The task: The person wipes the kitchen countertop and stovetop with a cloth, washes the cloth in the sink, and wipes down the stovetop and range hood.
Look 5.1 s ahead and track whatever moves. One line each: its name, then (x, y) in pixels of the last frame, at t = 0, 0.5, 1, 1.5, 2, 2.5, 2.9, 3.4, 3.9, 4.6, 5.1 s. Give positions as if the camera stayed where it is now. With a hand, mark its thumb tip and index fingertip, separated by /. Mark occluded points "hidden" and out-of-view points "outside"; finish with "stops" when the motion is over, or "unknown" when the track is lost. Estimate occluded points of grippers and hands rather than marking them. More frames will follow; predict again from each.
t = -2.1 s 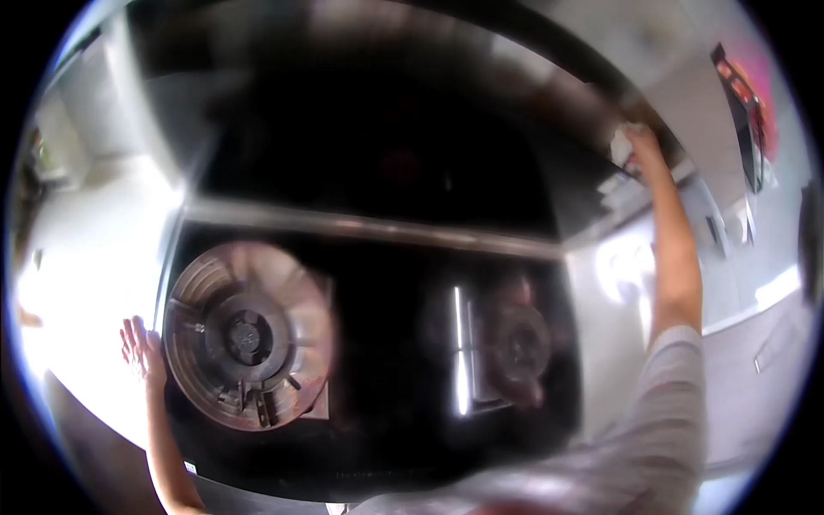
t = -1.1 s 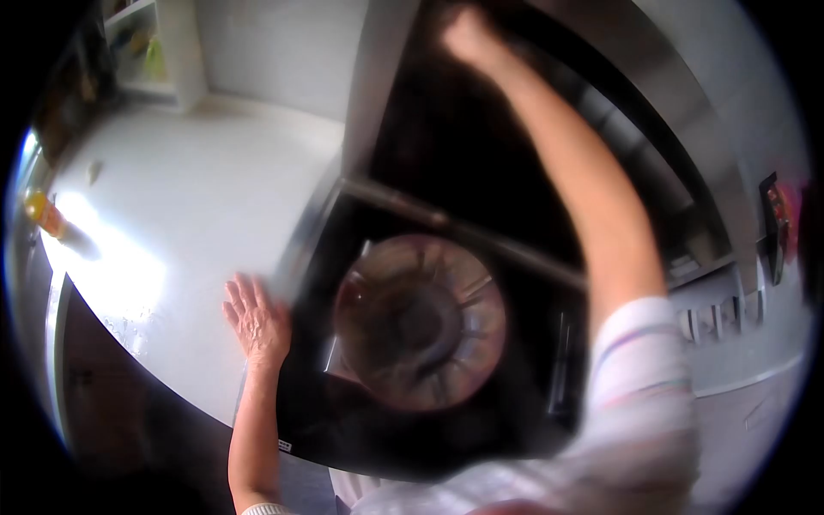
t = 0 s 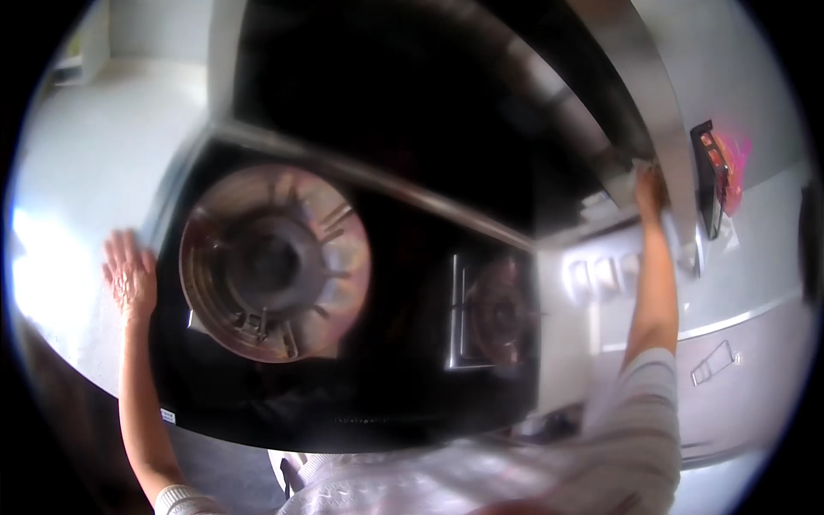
white cleaning cloth: (642, 174) outside (581, 120) (580, 125) outside (431, 4) (579, 73) outside (257, 13) outside (222, 112)
right hand: (636, 154)/(637, 152) outside (600, 104)/(602, 106) (599, 119)/(593, 115) outside outside (563, 62)/(571, 75) outside (232, 39)/(233, 46) outside (221, 129)/(216, 133)

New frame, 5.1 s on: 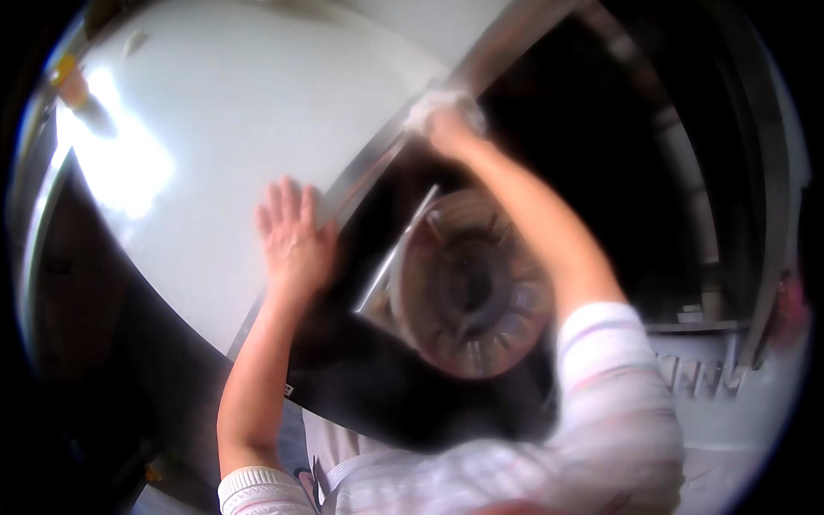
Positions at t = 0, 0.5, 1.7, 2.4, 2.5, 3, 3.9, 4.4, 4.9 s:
white cleaning cloth: (442, 111) (512, 158) (568, 5) (744, 147) hidden (769, 226) (753, 309) hidden (750, 306)
right hand: (436, 127)/(427, 127) (510, 154)/(502, 154) outside (699, 92)/(706, 70) unknown

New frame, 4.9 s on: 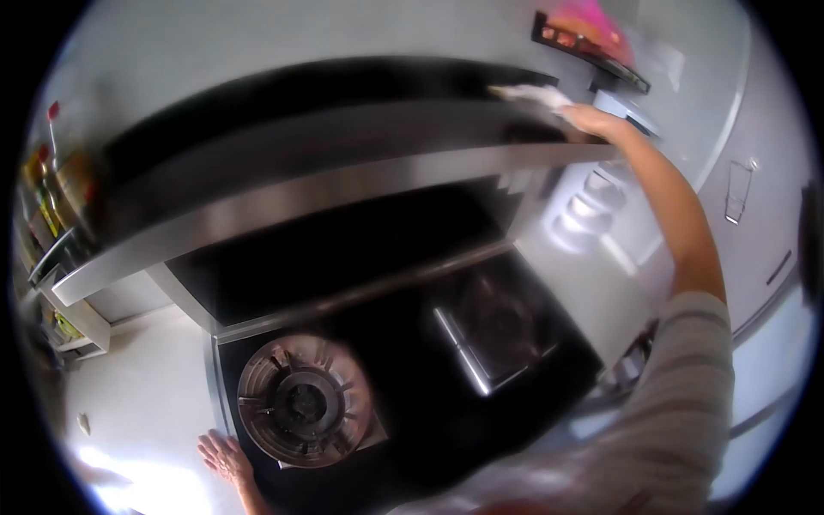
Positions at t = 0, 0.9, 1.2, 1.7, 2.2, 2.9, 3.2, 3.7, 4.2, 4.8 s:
white cleaning cloth: (538, 98) (190, 112) (84, 186) (99, 334) (293, 200) (638, 161) (582, 112) (74, 261) (565, 109) (509, 66)
right hand: (553, 109)/(554, 116) (183, 122)/(198, 125) (98, 198)/(108, 190) (76, 347)/(44, 291) (317, 175)/(297, 152) (646, 152)/(646, 140) (593, 106)/(587, 107) (82, 261)/(91, 253) (579, 114)/(575, 116) (499, 50)/(506, 50)

